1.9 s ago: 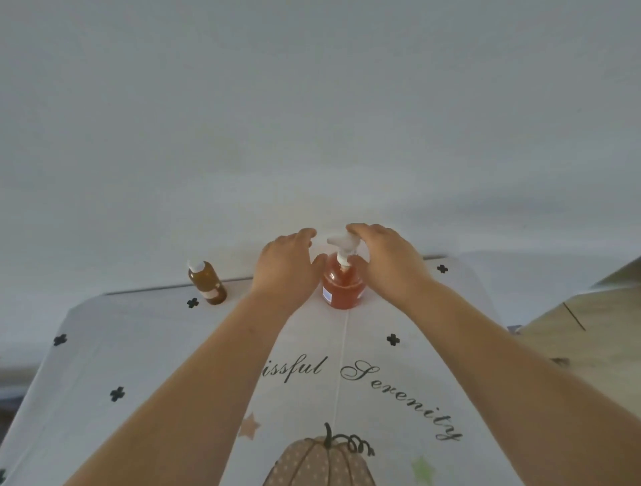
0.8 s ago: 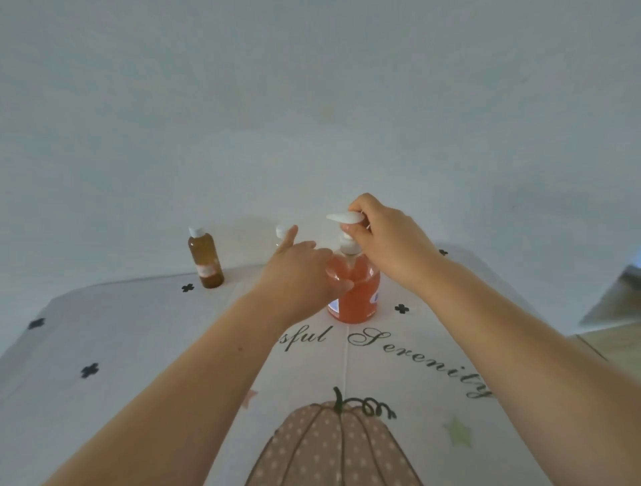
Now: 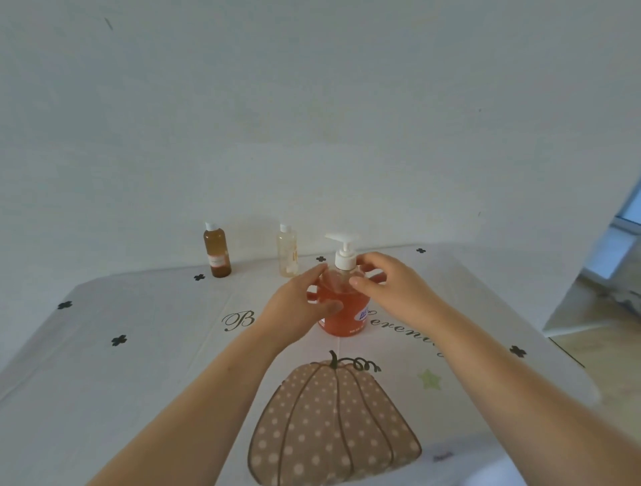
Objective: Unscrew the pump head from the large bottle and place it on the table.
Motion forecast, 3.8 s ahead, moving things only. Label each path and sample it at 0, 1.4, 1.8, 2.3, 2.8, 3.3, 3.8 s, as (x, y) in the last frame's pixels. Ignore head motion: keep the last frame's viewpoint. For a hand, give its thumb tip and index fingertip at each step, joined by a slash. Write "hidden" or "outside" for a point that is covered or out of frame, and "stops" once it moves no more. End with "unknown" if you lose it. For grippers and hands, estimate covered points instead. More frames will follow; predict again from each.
small clear bottle: (287, 253) (287, 253) (271, 262) (297, 282) (319, 283) stops
small white cap: (284, 227) (284, 227) (279, 238) (320, 267) (335, 273) (350, 280) (351, 276)
left hand: (342, 304)/(328, 261) (254, 278)/(258, 257) (258, 278)/(258, 244) (308, 298)/(301, 265) (326, 303)/(326, 266) (328, 308)/(329, 272) (329, 309)/(328, 274)
right hand: (348, 277)/(347, 259) (298, 248)/(287, 232) (281, 239)/(276, 233) (313, 249)/(330, 274) (340, 260)/(347, 293) (343, 267)/(348, 287) (346, 278)/(344, 276)

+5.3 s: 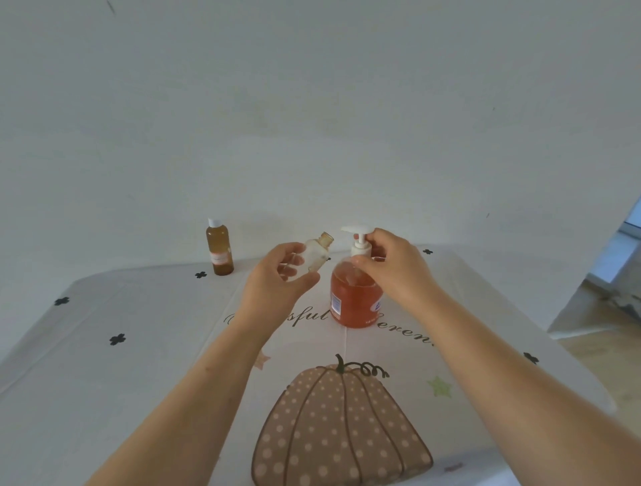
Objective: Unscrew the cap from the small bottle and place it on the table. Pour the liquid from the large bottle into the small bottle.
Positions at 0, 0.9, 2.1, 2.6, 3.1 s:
small clear bottle: (306, 258) (317, 243) (313, 245) stops
left hand: (317, 272)/(307, 248) (324, 257)/(319, 222) (312, 262)/(309, 233) stops
right hand: (354, 256)/(355, 242) (385, 226)/(373, 212) (353, 239)/(353, 235) stops

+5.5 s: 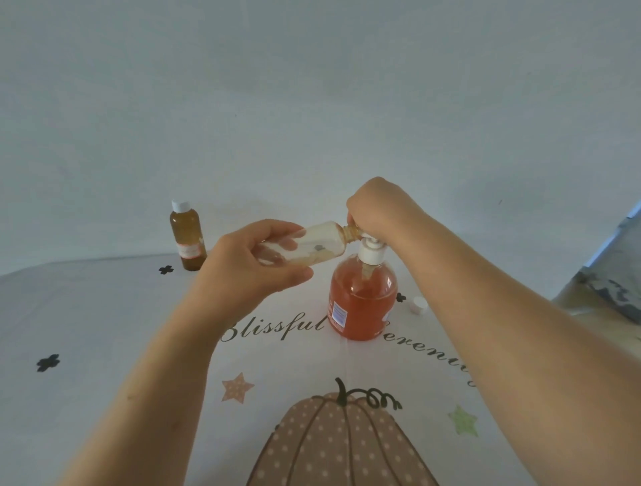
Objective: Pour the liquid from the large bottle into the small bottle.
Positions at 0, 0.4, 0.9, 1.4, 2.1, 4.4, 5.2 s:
right hand: (359, 203)/(353, 216) (353, 212)/(347, 225) (351, 215)/(346, 226) (344, 221)/(349, 228) (351, 208)/(350, 222) (353, 208)/(350, 223) (355, 221)/(353, 235)

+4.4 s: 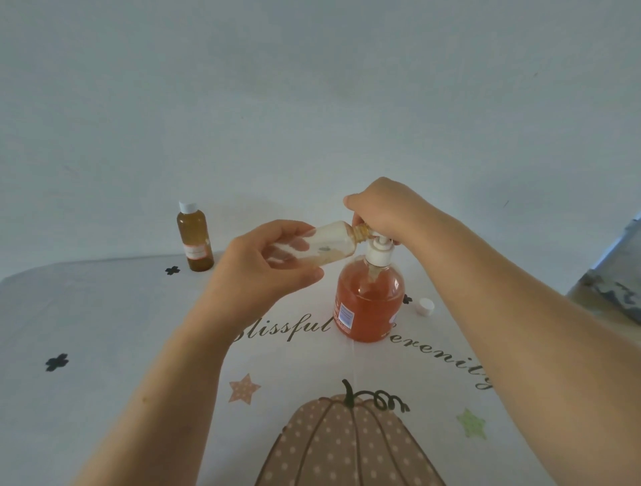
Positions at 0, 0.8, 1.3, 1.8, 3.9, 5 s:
left hand: (322, 273)/(316, 231) (323, 275)/(318, 234) (323, 273)/(319, 232) (322, 272)/(317, 232) (313, 284)/(303, 242) (314, 277)/(307, 241)
right hand: (360, 209)/(356, 224) (362, 222)/(359, 236) (355, 202)/(356, 218) (357, 209)/(352, 227) stops

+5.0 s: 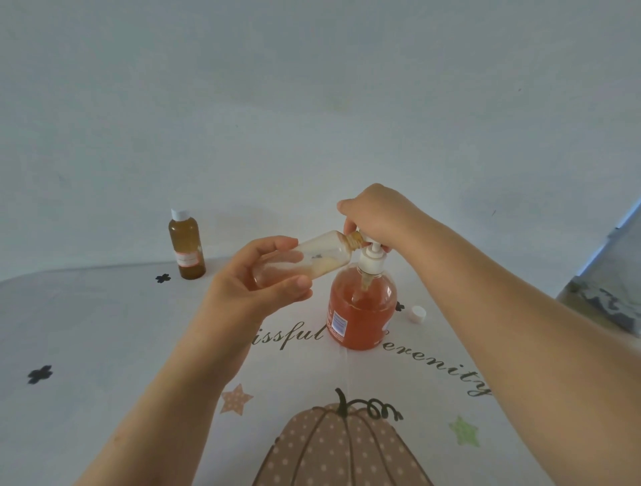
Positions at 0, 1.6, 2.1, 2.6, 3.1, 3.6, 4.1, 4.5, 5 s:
right hand: (350, 216)/(345, 230) (342, 213)/(346, 233) (349, 214)/(345, 225) (344, 207)/(346, 229) (339, 211)/(340, 235) (335, 202)/(345, 227) (350, 220)/(347, 230) (345, 202)/(349, 235) (355, 227)/(355, 243)

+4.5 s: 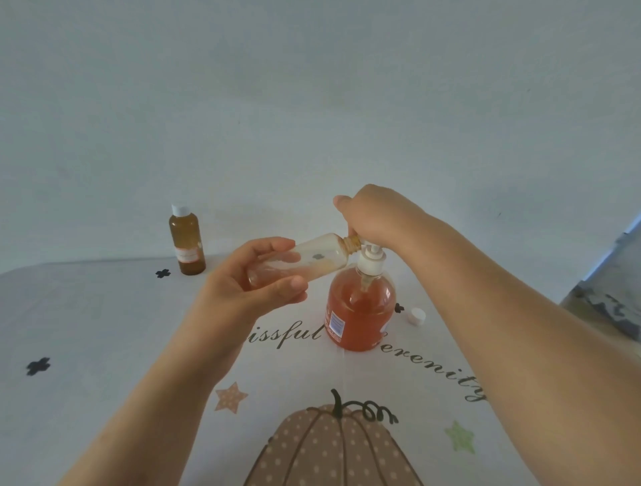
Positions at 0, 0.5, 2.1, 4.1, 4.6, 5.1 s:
right hand: (346, 201)/(349, 234) (356, 226)/(355, 243) (353, 215)/(350, 229) unknown

